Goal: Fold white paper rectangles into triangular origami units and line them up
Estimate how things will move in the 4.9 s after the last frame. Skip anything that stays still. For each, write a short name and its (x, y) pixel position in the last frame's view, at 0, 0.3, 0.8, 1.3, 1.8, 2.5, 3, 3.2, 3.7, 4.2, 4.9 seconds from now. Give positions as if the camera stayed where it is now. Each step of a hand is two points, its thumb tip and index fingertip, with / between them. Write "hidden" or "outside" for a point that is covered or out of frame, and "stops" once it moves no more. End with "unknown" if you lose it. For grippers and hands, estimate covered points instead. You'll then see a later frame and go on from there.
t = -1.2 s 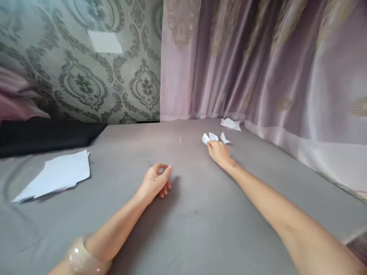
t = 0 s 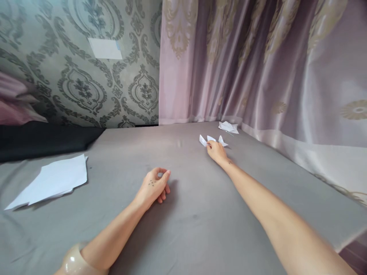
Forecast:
left hand: (171, 171)/(169, 172) (171, 172)/(168, 172) (170, 173)/(169, 173) (171, 173)/(169, 172) (170, 174)/(169, 173) (170, 174)/(170, 174) (170, 174)/(170, 174) (170, 174)/(170, 174) (170, 174)/(171, 174) (171, 177)/(171, 178) (172, 176)/(173, 180)

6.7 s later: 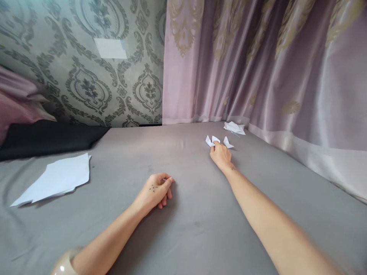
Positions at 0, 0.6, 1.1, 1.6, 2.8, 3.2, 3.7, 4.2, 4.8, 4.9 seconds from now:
white folded origami unit: (209, 142) (202, 143) (206, 142) stops
white paper rectangle: (60, 176) (60, 176) (60, 176) (60, 176) (60, 176) (60, 176) (61, 173) (72, 167) (75, 147) (107, 145)
left hand: (173, 179)/(174, 183) (173, 179)/(174, 183) (174, 179)/(175, 183) (174, 179)/(174, 183) (162, 171)/(166, 172) (147, 176)/(149, 170) (82, 190)/(83, 169) (82, 181)/(80, 167) (76, 163)/(81, 160) (108, 166)/(112, 161)
right hand: (214, 148)/(213, 144) (208, 149)/(206, 149) (207, 149)/(207, 149) (205, 147)/(205, 148) (200, 160)/(198, 156) (179, 186)/(175, 181) (180, 187)/(175, 182) (180, 188)/(176, 186) (180, 189)/(176, 186) (183, 187)/(178, 180)

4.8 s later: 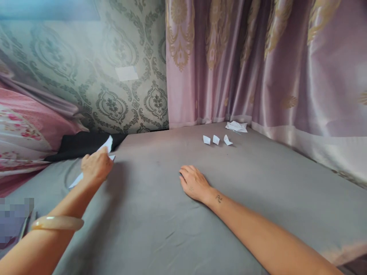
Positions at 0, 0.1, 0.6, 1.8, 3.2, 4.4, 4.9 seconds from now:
white paper rectangle: (106, 147) (126, 145) (170, 175) (173, 176) (173, 175) (173, 172) (172, 170)
left hand: (108, 157)/(110, 156) (128, 159)/(130, 156) (173, 190)/(176, 189) (164, 179)/(159, 189) (158, 186)/(165, 185) (161, 183)/(165, 183) (163, 174)/(161, 187)
right hand: (182, 177)/(179, 176) (184, 176)/(180, 171) (187, 183)/(179, 183) (184, 175)/(189, 184) (190, 181)/(181, 179) (185, 178)/(180, 178) (182, 168)/(189, 179)

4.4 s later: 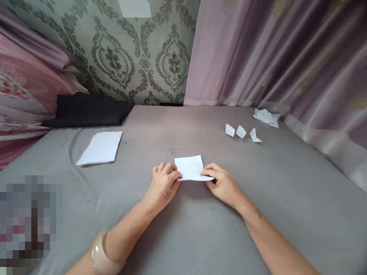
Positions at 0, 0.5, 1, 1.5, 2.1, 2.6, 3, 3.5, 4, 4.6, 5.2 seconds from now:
left hand: (178, 178)/(182, 179) (180, 169)/(177, 183) (180, 167)/(176, 180) (179, 166)/(175, 177) (180, 166)/(175, 177) (180, 166)/(175, 178) (179, 166)/(174, 176) (180, 168)/(181, 169) (180, 175)/(183, 172) (175, 175)/(181, 169) (186, 178)/(183, 173)
right hand: (205, 179)/(199, 177) (203, 167)/(209, 180) (200, 164)/(204, 175) (200, 163)/(204, 175) (199, 163)/(204, 174) (199, 164)/(204, 174) (201, 164)/(205, 172) (205, 167)/(195, 168) (190, 186)/(185, 169) (194, 186)/(192, 171) (208, 177)/(206, 174)

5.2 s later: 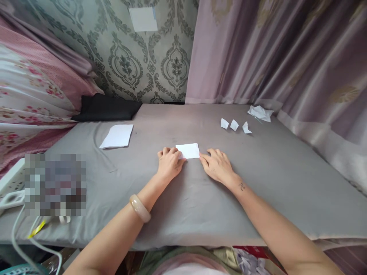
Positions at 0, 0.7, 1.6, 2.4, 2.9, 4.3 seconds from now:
white paper rectangle: (188, 151) (190, 147) (195, 155) stops
left hand: (185, 158)/(183, 155) (191, 155)/(190, 158) (189, 146)/(187, 149) (177, 158)/(188, 150) (185, 162)/(189, 164) (188, 151)/(186, 159)
right hand: (202, 157)/(201, 156) (209, 143)/(205, 147) (200, 151)/(199, 145) (208, 159)/(197, 154) (206, 162)/(197, 161) (200, 152)/(203, 159)

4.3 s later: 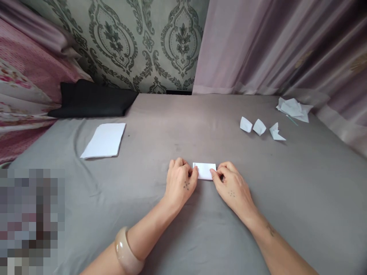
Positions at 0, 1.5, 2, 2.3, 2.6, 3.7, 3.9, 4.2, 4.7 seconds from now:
left hand: (196, 167)/(193, 179) (196, 166)/(191, 178) (195, 167)/(194, 165) (198, 172)/(198, 174) (193, 176)/(198, 170) (193, 177)/(192, 164) (193, 177)/(190, 168) (194, 178)/(192, 174) (194, 181)/(196, 177)
right hand: (212, 170)/(217, 180) (212, 169)/(217, 179) (210, 172)/(207, 170) (211, 180)/(203, 176) (199, 193)/(197, 174) (213, 195)/(210, 179) (221, 194)/(216, 180) (222, 189)/(220, 179) (213, 178)/(211, 163)

